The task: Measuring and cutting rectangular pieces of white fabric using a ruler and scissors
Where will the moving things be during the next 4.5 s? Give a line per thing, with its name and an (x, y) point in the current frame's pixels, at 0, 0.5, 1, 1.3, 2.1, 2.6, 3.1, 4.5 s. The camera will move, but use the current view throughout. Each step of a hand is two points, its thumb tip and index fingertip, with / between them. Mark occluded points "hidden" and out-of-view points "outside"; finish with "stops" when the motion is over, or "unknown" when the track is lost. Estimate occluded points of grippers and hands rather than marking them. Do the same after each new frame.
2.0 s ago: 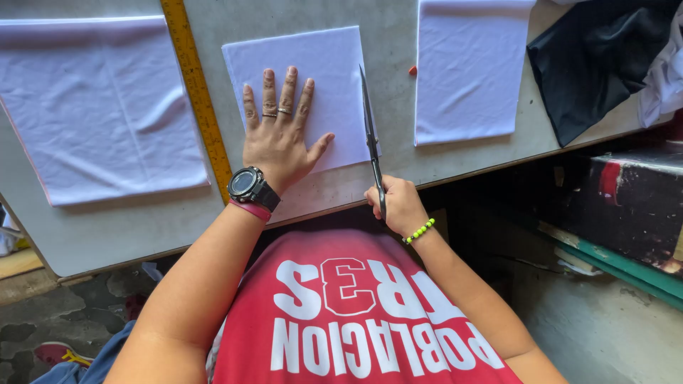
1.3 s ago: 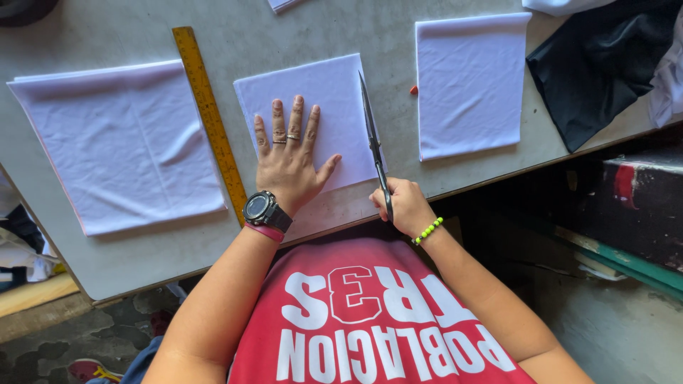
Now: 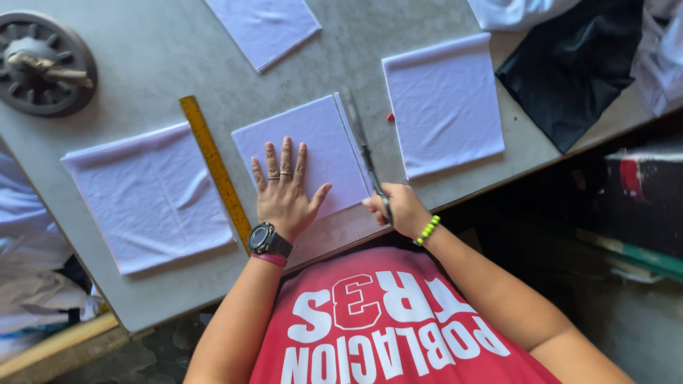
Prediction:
black tailor's scissors: (366, 156) (447, 140) (443, 110) (387, 114) (365, 22) (369, 56) stops
yellow-orange ruler: (218, 173) (218, 173) (218, 173) (218, 173) (218, 173) (224, 170) (277, 217) (289, 223)
small red chalk: (390, 117) (390, 117) (390, 117) (390, 117) (390, 117) (393, 119) (395, 125) (374, 216)
thin white fabric strip: (353, 144) (353, 144) (342, 280) hidden hidden hidden hidden hidden
left hand: (331, 185)/(303, 146) (371, 185)/(367, 167) (317, 302)/(315, 303) (184, 369)/(165, 372) (227, 180)/(211, 181) (233, 181)/(224, 187) (272, 220)/(296, 200) (270, 236)/(277, 228)
right hand: (368, 203)/(372, 213) (439, 194)/(443, 202) (444, 159)/(452, 169) (384, 144)/(395, 149) (354, 45)/(375, 47) (395, 119)/(391, 110) (397, 126)/(401, 125) (376, 219)/(376, 215)

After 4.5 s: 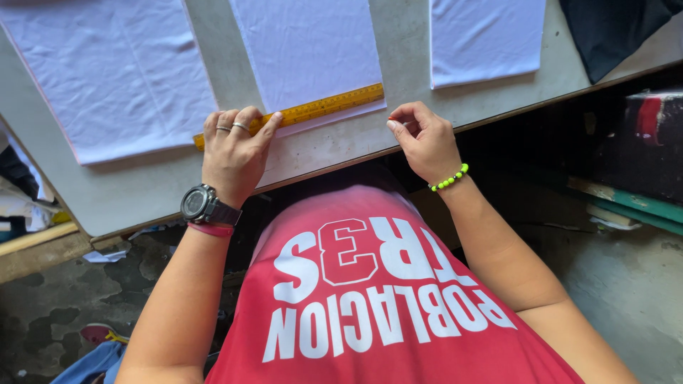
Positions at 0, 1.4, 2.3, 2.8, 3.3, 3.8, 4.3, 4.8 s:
yellow-orange ruler: (290, 115) (283, 115) outside outside outside outside outside outside
small red chalk: (390, 122) hidden (403, 48) (366, 22) outside (277, 0) (323, 21) (368, 42)
left hand: (267, 128)/(277, 118) (263, 129)/(273, 117) outside outside outside outside outside (181, 19)/outside
right hand: (393, 123)/(393, 118) (315, 127)/(317, 130) (408, 45)/(407, 43) (373, 22)/(369, 16) outside outside (284, 6)/(282, 10) (373, 42)/(369, 42)

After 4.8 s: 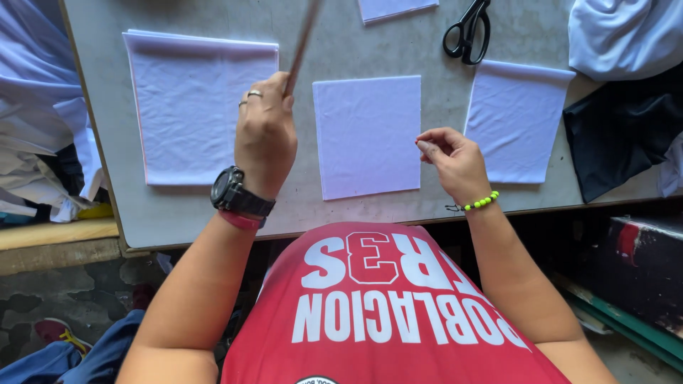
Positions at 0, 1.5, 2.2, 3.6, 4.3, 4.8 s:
yellow-orange ruler: (299, 51) (332, 86) (329, 86) (326, 48) (344, 140) (347, 143)
small red chalk: (417, 141) (389, 134) (351, 93) hidden (430, 177) (444, 190)
left hand: (283, 101)/(288, 77) (310, 87)/(321, 79) (308, 87)/(322, 78) (353, 64)/(312, 39) (350, 178)/(329, 171) (352, 200)/(350, 133)
right hand: (422, 143)/(419, 142) (391, 136)/(391, 135) (354, 95)/(352, 96) (395, 125)/(392, 127) (435, 180)/(432, 176) (445, 192)/(447, 192)

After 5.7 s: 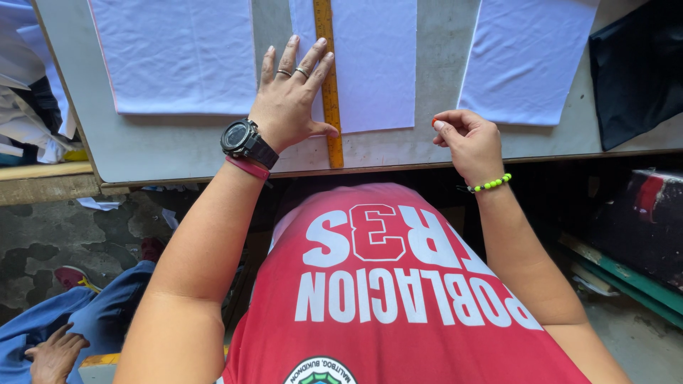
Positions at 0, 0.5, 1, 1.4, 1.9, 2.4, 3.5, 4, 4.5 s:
small red chalk: (434, 122) (426, 112) (396, 91) (339, 8) outside outside outside outside outside
right hand: (436, 122)/(435, 122) (430, 114)/(429, 113) (399, 91)/(398, 91) (340, 4)/(339, 6) outside outside outside outside outside

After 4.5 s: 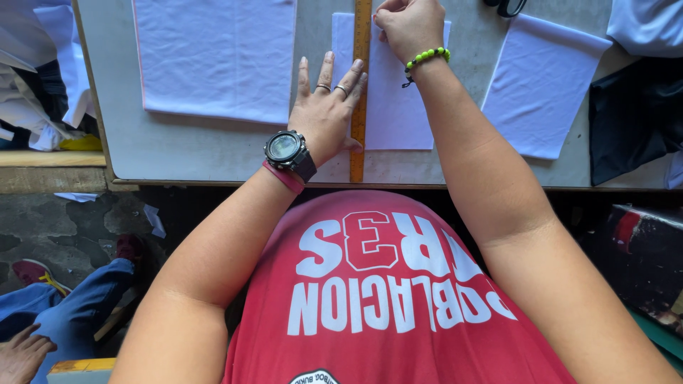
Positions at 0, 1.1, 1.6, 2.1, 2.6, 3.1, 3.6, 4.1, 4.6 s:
black tailor's scissors: (507, 5) (507, 5) (507, 5) (507, 5) (507, 5) (507, 5) (507, 5) outside outside
yellow-orange ruler: (360, 85) (362, 85) (362, 91) (321, 54) (324, 69) stops
small red chalk: (374, 16) hidden hidden (464, 95) stops
left hand: (360, 150)/(365, 73) (362, 150)/(366, 73) (362, 150)/(366, 73) (331, 140)/(330, 85) (336, 160)/(329, 123) (340, 168)/(325, 137) (501, 155)/(501, 140) (366, 176)/(362, 199) (329, 146)/(330, 139)
right hand: (383, 19)/(376, 21) (369, 81)/(372, 86) (373, 164)/(369, 162) (479, 107)/(493, 89) (521, 100)/(543, 82) (525, 87)/(553, 66) (484, 139)/(506, 131) outside (494, 4)/(511, 2)

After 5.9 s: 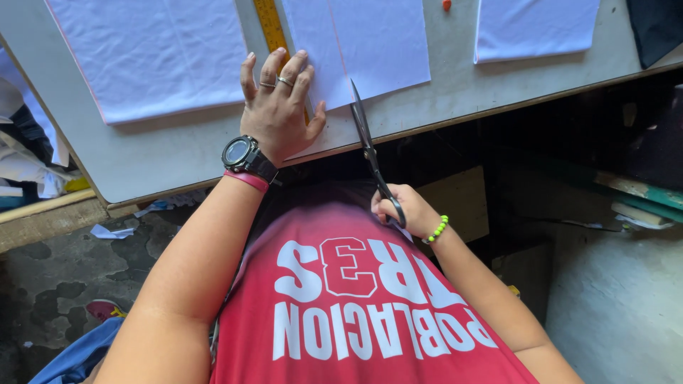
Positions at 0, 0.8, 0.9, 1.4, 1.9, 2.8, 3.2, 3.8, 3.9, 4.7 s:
black tailor's scissors: (369, 151) (362, 141) (361, 141) (362, 140) (357, 124) (348, 90) (344, 66) (339, 47) (338, 45) (344, 35)
right hand: (378, 208)/(377, 212) (362, 194)/(368, 200) (362, 194)/(368, 200) (361, 195)/(370, 202) (356, 173)/(368, 184) (348, 146)/(357, 161) (340, 124)/(351, 139) (335, 108)/(347, 123) (335, 105)/(347, 120) (341, 92)/(355, 108)

